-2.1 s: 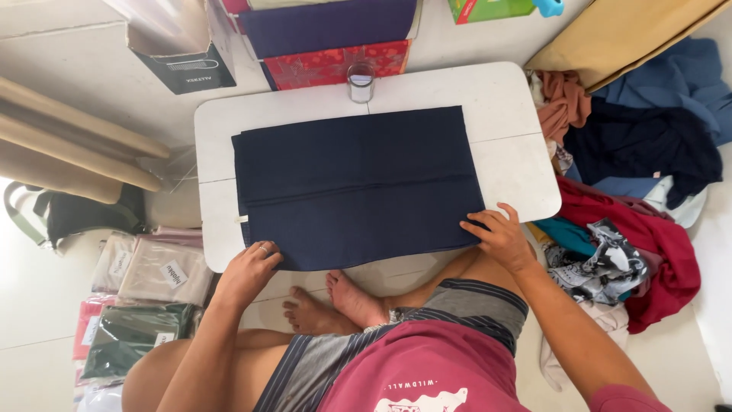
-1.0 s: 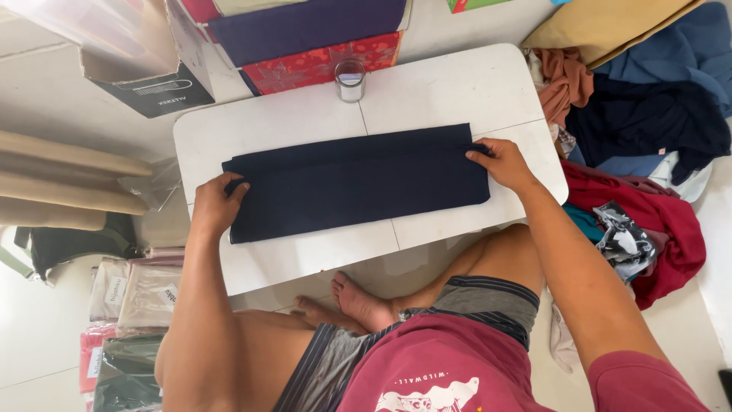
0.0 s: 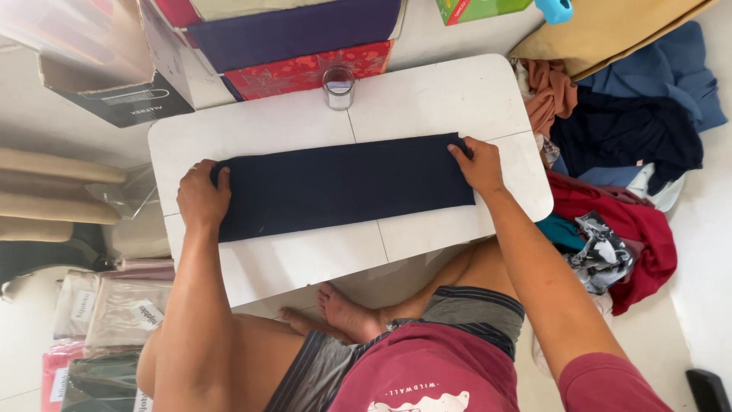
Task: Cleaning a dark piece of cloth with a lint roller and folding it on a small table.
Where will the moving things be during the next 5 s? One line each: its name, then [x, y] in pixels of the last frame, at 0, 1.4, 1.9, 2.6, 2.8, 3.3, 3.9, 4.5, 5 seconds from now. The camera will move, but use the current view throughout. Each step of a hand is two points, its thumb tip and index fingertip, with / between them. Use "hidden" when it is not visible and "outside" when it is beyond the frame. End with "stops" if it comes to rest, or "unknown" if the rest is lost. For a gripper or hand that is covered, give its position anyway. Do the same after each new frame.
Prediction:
blue-handled lint roller: [540, 3] [540, 3] outside [475, 183] [468, 151] [458, 153] [464, 199] [393, 209] [420, 198]
left hand: [221, 173]/[216, 171] [270, 209]/[237, 174] [281, 240]/[268, 213] [270, 236]/[267, 211] [269, 234]/[266, 209] [267, 236]/[264, 213] [266, 237]/[261, 213] [255, 239]/[252, 222] [240, 238]/[246, 222]
right hand: [451, 147]/[457, 156] [450, 140]/[477, 102] outside [479, 199]/[479, 180] [473, 167]/[474, 148] [467, 170]/[467, 151] [480, 216]/[473, 194] [425, 202]/[399, 194] [452, 195]/[429, 185]

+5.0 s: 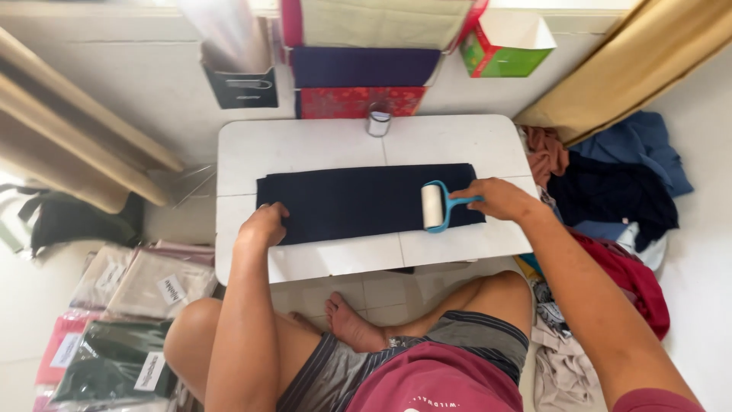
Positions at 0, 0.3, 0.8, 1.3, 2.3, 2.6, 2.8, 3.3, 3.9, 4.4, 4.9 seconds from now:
blue-handled lint roller: [444, 205] [348, 215] [308, 220] [362, 200] [329, 189] [273, 184] [302, 179] [467, 173] [447, 179] [452, 211] [454, 216]
left hand: [277, 230]/[284, 218] [272, 211]/[279, 192] [252, 207]/[257, 187] [277, 223]/[280, 208] [248, 205]/[247, 178] [248, 205]/[248, 184] [264, 215]/[267, 199] [282, 211]/[277, 188] [282, 215]/[276, 187] [285, 217]/[278, 184] [286, 209]/[277, 179]
right hand: [470, 207]/[451, 198] [373, 215]/[352, 209] [325, 216]/[304, 211] [386, 198]/[366, 191] [347, 187]/[328, 180] [294, 179]/[274, 174] [325, 174]/[304, 165] [489, 170]/[473, 161] [459, 191]/[463, 173] [460, 225]/[466, 212] [466, 229]/[471, 213]

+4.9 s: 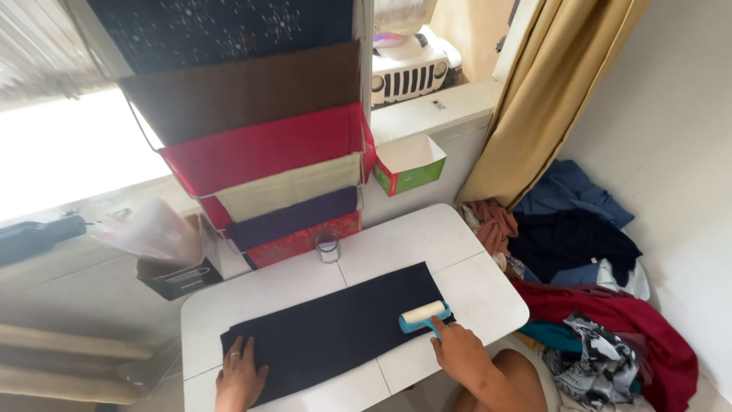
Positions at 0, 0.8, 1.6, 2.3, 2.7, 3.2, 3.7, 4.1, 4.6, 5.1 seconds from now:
dark navy cloth: [340, 330] [340, 330] [348, 346] [338, 346] [350, 355] stops
blue-handled lint roller: [428, 320] [413, 178] [412, 176] [412, 176] [412, 176] [412, 176] [412, 176] [412, 176] [415, 175] [367, 302]
left hand: [264, 371]/[249, 343] [251, 368]/[247, 345] [255, 366]/[253, 352] outside outside/[261, 389] [274, 407]/[273, 378] [333, 405]/[329, 369] [278, 404]/[274, 369] outside outside
right hand: [436, 338]/[436, 318] [417, 184]/[423, 168] [408, 297]/[403, 288] [441, 324]/[434, 322] [394, 330]/[392, 301] [418, 359]/[417, 322] [459, 275]/[469, 273] [429, 211]/[443, 172] [436, 182]/[438, 156] [390, 301]/[377, 291]

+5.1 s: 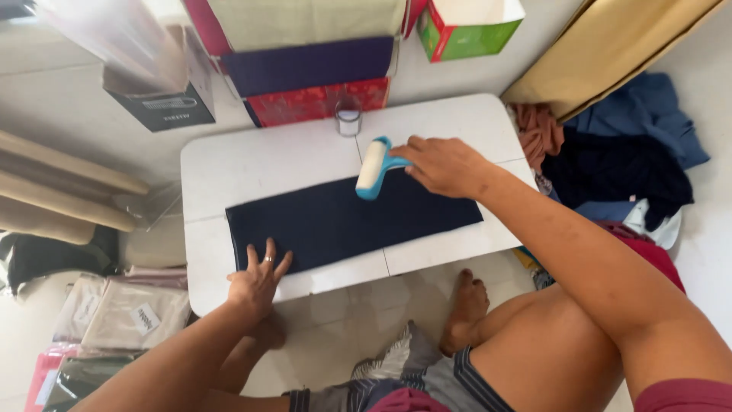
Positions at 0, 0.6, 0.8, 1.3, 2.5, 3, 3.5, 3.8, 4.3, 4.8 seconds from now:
blue-handled lint roller: [382, 166] [380, 199] [387, 196] [395, 196] [437, 175] [413, 180] [457, 169] [475, 162] [348, 199] [282, 209]
left hand: [264, 305]/[286, 255] [289, 240]/[291, 220] [289, 244]/[292, 220] [288, 257]/[246, 207] [269, 250]/[277, 211] [261, 245]/[265, 214] [250, 249]/[252, 217] [250, 245]/[248, 218] [234, 219]/[230, 209] [217, 203]/[220, 193]
right hand: [411, 167]/[399, 152] [412, 196]/[394, 186] [420, 197]/[404, 174] [483, 187]/[496, 164] [450, 174]/[437, 168] [433, 176]/[417, 169] [472, 167]/[458, 161] [486, 158]/[474, 152] [352, 197]/[339, 194] [281, 205]/[269, 202]

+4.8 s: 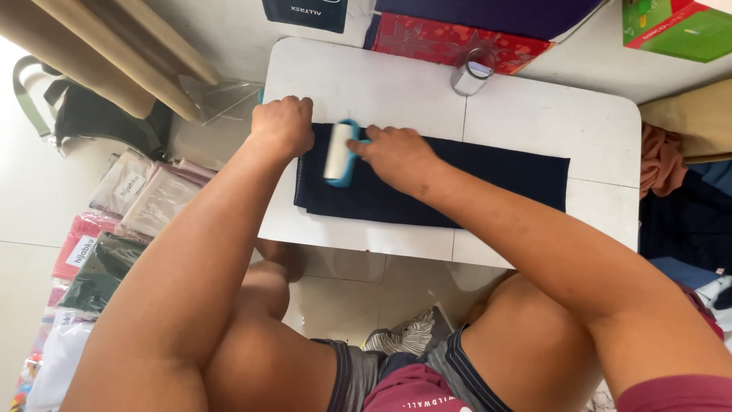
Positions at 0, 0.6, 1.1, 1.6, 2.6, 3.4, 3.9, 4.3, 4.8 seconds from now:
blue-handled lint roller: [349, 152] [325, 147] [436, 176] [562, 198] [329, 195] [552, 198] [542, 218] [535, 161] [533, 200]
left hand: [294, 128]/[298, 117] [298, 133]/[303, 122] [311, 188]/[318, 158] [307, 196]/[317, 157] [313, 157]/[323, 145] [311, 204]/[327, 165] [371, 182]/[376, 157] [458, 203]/[463, 174] [460, 212]/[457, 178]
right hand: [371, 154]/[357, 146] [351, 150]/[334, 140] [484, 190]/[455, 174] [613, 207]/[579, 195] [361, 204]/[346, 197] [606, 212]/[585, 199] [583, 230]/[579, 216] [564, 186]/[564, 173] [553, 229]/[557, 212]

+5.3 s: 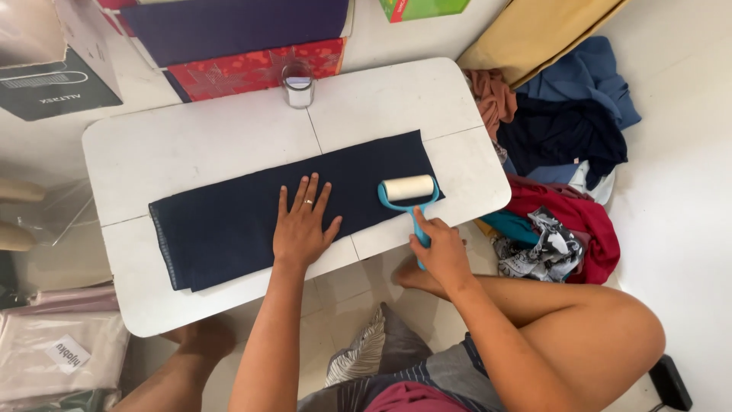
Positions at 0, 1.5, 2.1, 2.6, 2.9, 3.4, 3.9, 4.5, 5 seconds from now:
blue-handled lint roller: [411, 203] [376, 209] [379, 212] [334, 191] [322, 170] [399, 108] outside outside outside
left hand: [341, 218]/[327, 188] [330, 219]/[322, 186] [320, 213]/[309, 196] [238, 213]/[225, 191] [218, 215]/[191, 190] [218, 215]/[190, 187] [230, 214]/[193, 185] [234, 216]/[196, 190] [258, 192]/[211, 171]
right hand: [413, 237]/[414, 209] [386, 225]/[380, 207] [383, 235]/[378, 213] [335, 217]/[331, 197] [319, 199]/[316, 177] [413, 146]/[410, 113] outside [409, 165]/[430, 161] [413, 161]/[415, 162]

